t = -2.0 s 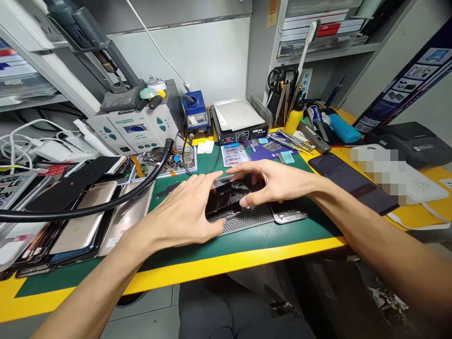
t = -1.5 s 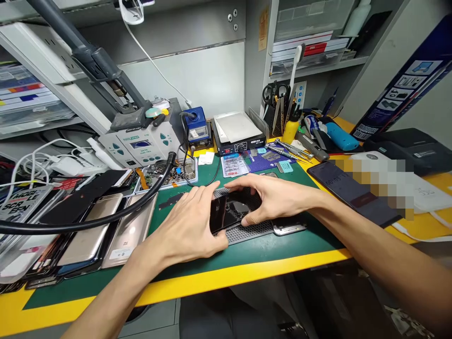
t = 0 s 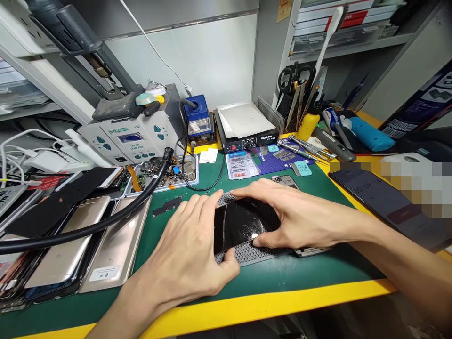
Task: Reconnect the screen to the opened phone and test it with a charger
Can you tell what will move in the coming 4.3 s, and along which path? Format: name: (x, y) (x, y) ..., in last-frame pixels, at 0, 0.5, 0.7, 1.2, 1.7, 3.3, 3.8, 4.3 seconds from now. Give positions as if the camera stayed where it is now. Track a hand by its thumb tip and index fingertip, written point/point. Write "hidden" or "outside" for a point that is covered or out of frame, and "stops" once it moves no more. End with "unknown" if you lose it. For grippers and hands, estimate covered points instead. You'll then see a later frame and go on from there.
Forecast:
right hand: (259, 240)/(229, 194) (262, 239)/(232, 193) (266, 239)/(234, 192) (270, 239)/(234, 192) (260, 243)/(231, 189) unknown

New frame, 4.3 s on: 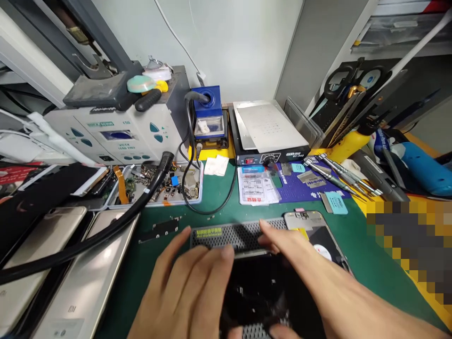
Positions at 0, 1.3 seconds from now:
cracked black phone screen: (254, 290) (225, 305)
left hand: (226, 305)/(231, 258) outside/(203, 257)
right hand: (294, 324)/(276, 233) outside/(252, 238)

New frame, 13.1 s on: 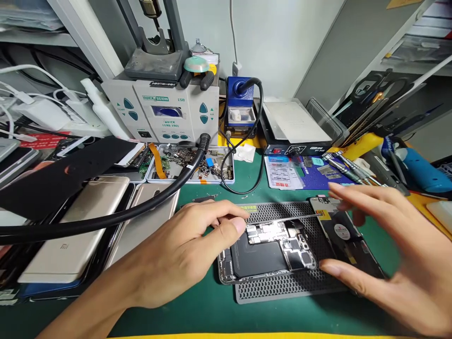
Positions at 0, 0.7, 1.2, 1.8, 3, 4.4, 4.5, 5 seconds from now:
cracked black phone screen: (260, 219) (273, 246) (292, 248) (296, 245) hidden (287, 251) stops
opened phone body with exposed battery: (266, 250) (275, 267) (292, 271) hidden hidden hidden hidden hidden
left hand: (247, 219)/(254, 216) (230, 263)/(261, 221) (261, 266)/(276, 216) (265, 260)/(278, 218) unknown

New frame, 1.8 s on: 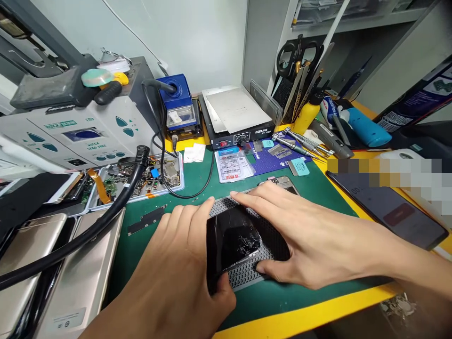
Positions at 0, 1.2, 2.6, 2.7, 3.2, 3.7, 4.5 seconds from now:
cracked black phone screen: (237, 237) hidden (226, 246) (227, 245) (226, 246) (224, 251) (211, 250)
right hand: (266, 259)/(234, 199) (265, 207)/(237, 180) (255, 217)/(223, 193) (256, 216)/(224, 193) (262, 200)/(232, 186) (279, 178)/(252, 167) (277, 184)/(257, 172)

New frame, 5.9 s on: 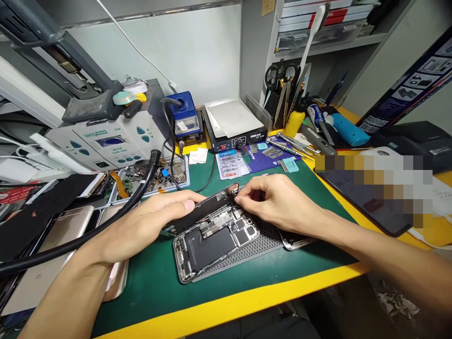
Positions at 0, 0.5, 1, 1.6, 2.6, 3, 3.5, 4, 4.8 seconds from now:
right hand: (243, 198)/(240, 207) (242, 199)/(245, 210) (239, 199)/(246, 211) (234, 201)/(246, 211) (234, 196)/(232, 197) (236, 197)/(234, 197) (243, 200)/(234, 197) (235, 202)/(239, 205) (235, 201)/(234, 201)

